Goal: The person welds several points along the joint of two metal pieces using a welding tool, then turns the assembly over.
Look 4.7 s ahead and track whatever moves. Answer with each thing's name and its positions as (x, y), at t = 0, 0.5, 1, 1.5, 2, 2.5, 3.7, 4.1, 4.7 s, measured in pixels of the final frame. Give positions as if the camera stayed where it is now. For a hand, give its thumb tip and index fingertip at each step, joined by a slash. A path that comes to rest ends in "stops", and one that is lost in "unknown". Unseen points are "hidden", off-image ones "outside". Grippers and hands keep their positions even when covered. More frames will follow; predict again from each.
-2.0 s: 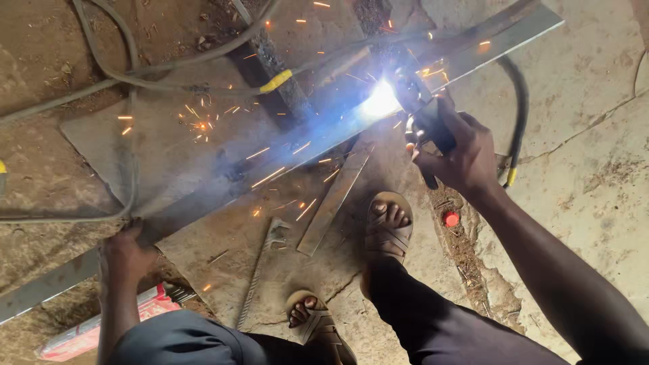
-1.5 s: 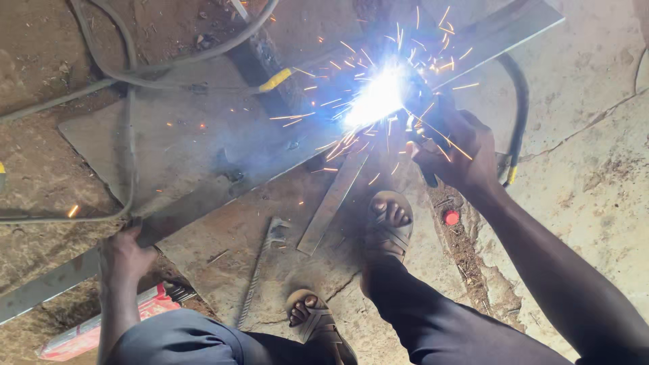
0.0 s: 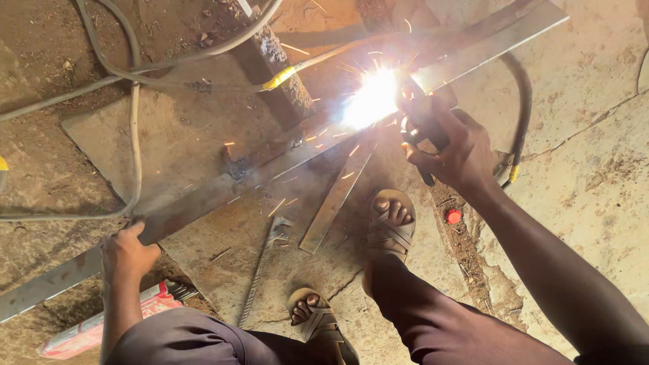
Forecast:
black electrode holder with cable: (424, 114) (419, 115) (450, 93) (468, 89) (470, 84) (476, 84) (474, 77) stops
short electrode stub: hidden hidden (410, 69) (433, 65) hidden hidden hidden hidden hidden
right hand: (408, 148)/(415, 104) (407, 150)/(423, 104) (432, 132)/(462, 88) (445, 123)/(487, 75) (451, 121)/(488, 75) (454, 113)/(470, 89) (459, 113)/(477, 85) (460, 111)/(475, 90) (460, 115)/(474, 80)

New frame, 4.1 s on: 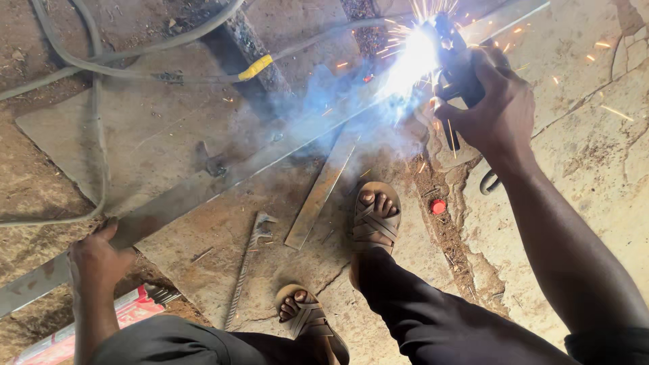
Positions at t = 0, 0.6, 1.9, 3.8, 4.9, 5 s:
black electrode holder with cable: (457, 63) (458, 67) (495, 108) (547, 178) (451, 70) (458, 74)
long steel bar with rusty strip welded on: (238, 164) (239, 165) (242, 167) (228, 143) (194, 195) (195, 194)
left hand: (127, 250)/(114, 219) (128, 249)/(116, 220) (141, 246)/(110, 223) (87, 248)/(98, 248) (92, 284)/(95, 277) (93, 283)/(94, 276)
right hand: (443, 100)/(458, 79) (442, 105)/(456, 69) (507, 107)/(493, 93) (544, 133)/(524, 135) (445, 98)/(472, 51) (452, 94)/(473, 49)

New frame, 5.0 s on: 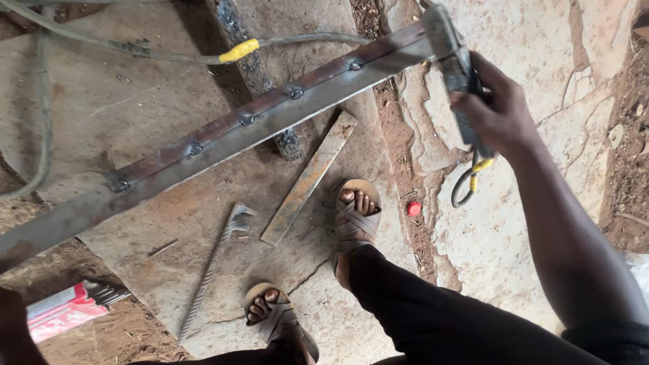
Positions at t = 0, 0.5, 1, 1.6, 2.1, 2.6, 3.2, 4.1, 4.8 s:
black electrode holder with cable: (458, 77) (505, 113) (500, 54) (515, 90) (525, 164) (543, 178) (546, 178) (501, 172) (526, 255)
long steel bar with rusty strip welded on: (154, 177) (176, 175) (163, 179) (163, 179) (163, 179) (163, 179) (163, 179) (163, 179) (151, 174)
long welding electrode rod: hidden hidden hidden (159, 251) (457, 87) (469, 162) (518, 131) (506, 99) (488, 147)
short electrode stub: hidden (477, 75) (477, 54) (477, 27) stops
left hand: (9, 279)/(10, 270) (33, 266)/(4, 258) (122, 296)/(104, 285) (144, 261)/(147, 257) (464, 47)/(450, 59) (389, 129)/(349, 110) (467, 133)/(468, 127) (480, 105)/(514, 72) (90, 210)/(49, 187)
right hand: (453, 95)/(472, 56) (491, 142)/(506, 116) (499, 84)/(512, 80) (505, 88)/(508, 83) (542, 185)/(504, 155) (542, 211)/(518, 159) (558, 209)/(512, 172) (502, 182)/(492, 164) (485, 282)/(524, 243)

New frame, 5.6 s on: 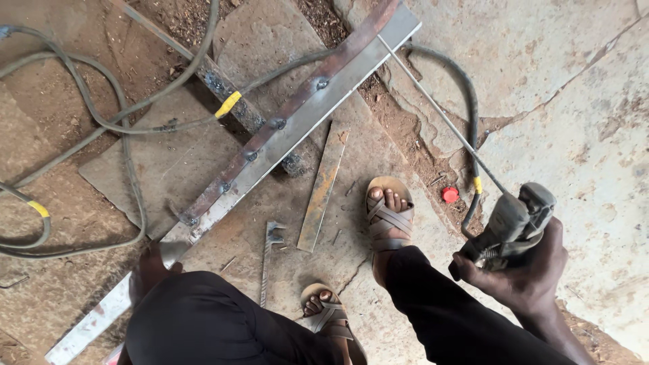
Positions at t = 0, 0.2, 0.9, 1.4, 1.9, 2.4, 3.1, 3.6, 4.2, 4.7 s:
black electrode holder with cable: (509, 229) (506, 222) (487, 223) (494, 215) (460, 223) (457, 220) (459, 220) (459, 216) (646, 207) outside
long welding electrode rod: (442, 115) (443, 102) (427, 106) (429, 97) (412, 117) (418, 126) (419, 129) (414, 113) (585, 106) (482, 124)
left hand: (179, 266)/(154, 241) (176, 266)/(159, 246) (174, 269)/(156, 245) (174, 269)/(156, 244) (175, 268)/(159, 247) (176, 267)/(160, 249) (178, 263)/(160, 243) (179, 262)/(159, 241) (207, 177)/(197, 187) (471, 187)/(460, 155)
right hand: (459, 258)/(519, 209) (457, 252)/(516, 198) (442, 243)/(504, 190) (446, 243)/(507, 195) (433, 242)/(485, 201) (427, 237)/(478, 198) (426, 244)/(475, 200) (429, 241)/(481, 197) (561, 270)/outside (591, 198)/outside

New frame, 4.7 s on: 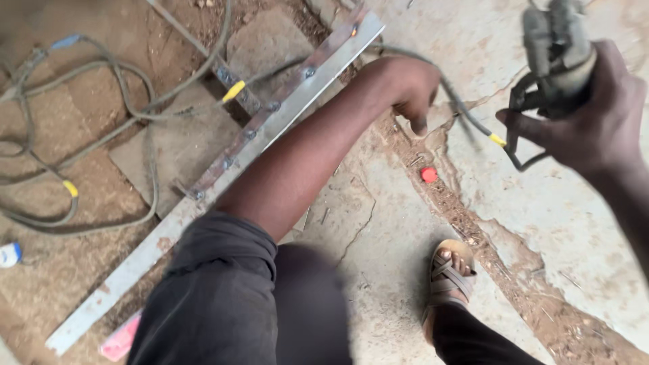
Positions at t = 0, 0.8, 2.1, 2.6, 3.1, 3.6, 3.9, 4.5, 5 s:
black electrode holder with cable: (556, 66) (416, 173) (418, 154) (416, 153) stops
long welding electrode rod: (405, 55) (373, 97) hidden (390, 91) (387, 90) (386, 90) (385, 89) (380, 81) (381, 86)
left hand: (420, 132)/(414, 112) (396, 207)/(386, 191) (403, 186)/(400, 179) (401, 187)/(396, 175) (399, 187)/(395, 175) (400, 186)/(392, 173) (400, 186)/(393, 174) (401, 184)/(397, 180) (399, 185)/(395, 175)
right hand: (505, 114)/(562, 66) (386, 196)/(408, 162) (397, 177)/(418, 155) (395, 177)/(418, 156) (395, 177)/(417, 156) (395, 178)/(415, 157) (393, 176)/(416, 156) (394, 178)/(412, 152) (391, 176)/(415, 158)

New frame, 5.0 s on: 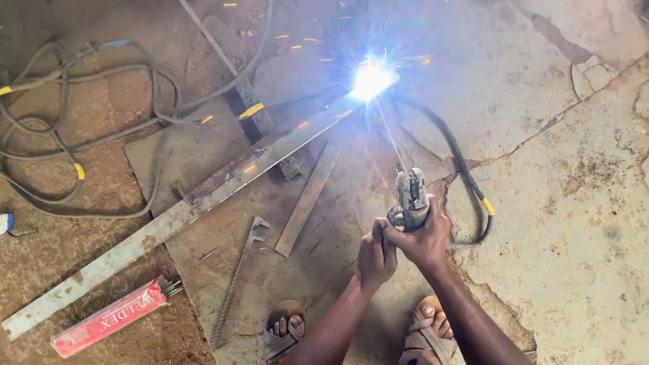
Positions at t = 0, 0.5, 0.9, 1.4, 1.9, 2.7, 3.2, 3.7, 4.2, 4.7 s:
black electrode holder with cable: (411, 201) (410, 201) (414, 206) (446, 183) (437, 177) stops
long welding electrode rod: (388, 132) (389, 132) (391, 131) (423, 104) (413, 107) (414, 105) (416, 105) (415, 102) (418, 109) (414, 109)
left hand: (392, 231)/(389, 221) (392, 232)/(386, 219) (392, 230)/(392, 227) (413, 216)/(410, 204) (409, 207)/(407, 201) (410, 207)/(407, 199) stops
right hand: (385, 221)/(411, 207) (384, 221)/(410, 205) (388, 222)/(414, 198) (410, 201)/(435, 186) (405, 197)/(429, 176) stops

